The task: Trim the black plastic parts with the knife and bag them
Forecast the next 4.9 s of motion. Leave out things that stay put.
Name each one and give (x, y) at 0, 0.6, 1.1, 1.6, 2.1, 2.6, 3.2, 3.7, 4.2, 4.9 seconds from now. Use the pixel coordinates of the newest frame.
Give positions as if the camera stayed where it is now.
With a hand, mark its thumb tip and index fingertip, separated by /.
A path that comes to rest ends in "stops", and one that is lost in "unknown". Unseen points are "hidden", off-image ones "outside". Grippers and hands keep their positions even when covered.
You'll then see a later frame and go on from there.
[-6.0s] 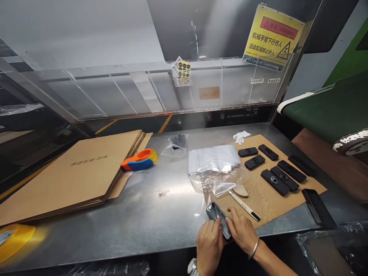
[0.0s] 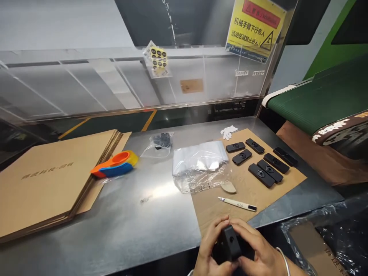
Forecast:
black plastic part: (230, 243) (216, 240) (204, 249) (197, 243) (192, 241) (187, 244) (184, 246) (172, 254) (169, 263) (181, 247)
white utility knife: (237, 204) (237, 204) (235, 205) (223, 248) outside outside outside outside outside (216, 253)
left hand: (234, 263)/(228, 224) (216, 249)/(213, 224) (187, 227)/(207, 218) (176, 226)/(195, 213) (167, 230)/(186, 211) (159, 235)/(180, 212) (153, 245)/(176, 216) (136, 265)/(160, 225) (131, 275)/(154, 230) (158, 234)/(177, 215)
right hand: (239, 262)/(225, 227) (227, 236)/(219, 223) (232, 208)/(231, 203) (224, 246)/(224, 257) (210, 275)/outside outside outside outside/(205, 270) outside/(205, 269) (223, 259)/(211, 240)

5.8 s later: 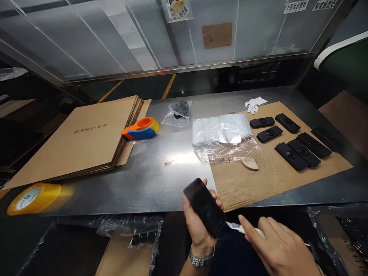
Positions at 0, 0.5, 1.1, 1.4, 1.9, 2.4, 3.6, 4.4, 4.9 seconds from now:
black plastic part: (205, 207) (208, 206) (210, 211) (211, 204) (234, 212) (243, 233) (235, 224) (237, 183) (239, 182)
white utility knife: (247, 232) (248, 229) (247, 250) (251, 229) (237, 229) (249, 206) (249, 215) (276, 164) (279, 169)
left hand: (188, 194)/(206, 181) (191, 192)/(209, 180) (190, 203)/(210, 182) (197, 187)/(215, 180) (225, 191)/(243, 197) (233, 203)/(255, 224) (223, 198)/(241, 210) (234, 171)/(230, 166) (225, 174)/(221, 165)
right hand: (253, 235)/(241, 217) (251, 231)/(244, 222) (239, 236)/(243, 262) (242, 240)/(249, 246) (232, 243)/(243, 237) (239, 214)/(237, 191) (242, 233)/(241, 217) (279, 166)/(273, 161) (208, 152)/(213, 153)

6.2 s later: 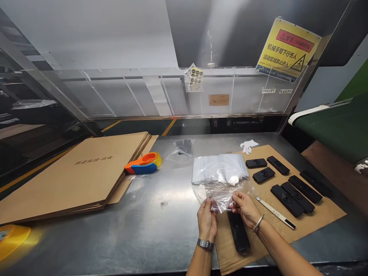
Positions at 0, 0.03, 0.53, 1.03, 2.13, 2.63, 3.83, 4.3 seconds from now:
black plastic part: (238, 231) (238, 231) (238, 231) (238, 231) (238, 231) (238, 231) (245, 271) (242, 265)
clear plastic bag: (222, 201) (222, 201) (232, 194) (241, 199) (244, 235) (243, 263) (229, 223) (220, 234)
right hand: (231, 195)/(234, 200) (231, 194)/(234, 200) (245, 189)/(248, 192) (252, 207)/(251, 201) (248, 222)/(247, 230) outside (255, 268)/outside (254, 267)/(251, 270)

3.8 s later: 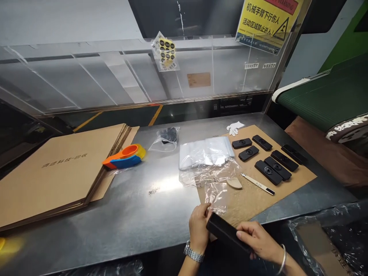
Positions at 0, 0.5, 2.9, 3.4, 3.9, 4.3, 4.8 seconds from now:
clear plastic bag: (215, 199) (207, 209) hidden hidden hidden hidden hidden
black plastic part: (285, 160) (285, 160) (285, 160) (285, 158) (233, 235) (225, 238) (221, 243)
left hand: (211, 207)/(212, 207) (220, 223)/(224, 216) unknown
right hand: (237, 230)/(239, 241) (237, 229)/(235, 232) outside (288, 163)/(287, 156) (254, 236)/(237, 225) (237, 257)/(223, 221) (228, 234)/(219, 264)

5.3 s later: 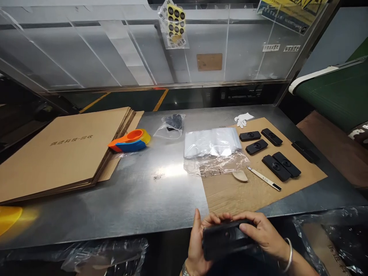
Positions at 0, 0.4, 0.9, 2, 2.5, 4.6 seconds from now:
white utility knife: (265, 179) (265, 179) (265, 179) (264, 178) (258, 200) hidden
black plastic part: (229, 238) (233, 243) (234, 252) (227, 234) (204, 215) (190, 220)
left hand: (204, 208)/(220, 221) (225, 225)/(245, 262) (225, 229)/(249, 267) (216, 217)/(238, 222) (192, 206)/(209, 200) (173, 227)/(189, 204)
right hand: (238, 226)/(231, 221) (244, 210)/(236, 208) (243, 218)/(240, 215) (257, 179)/(254, 178) (256, 199)/(254, 206) unknown

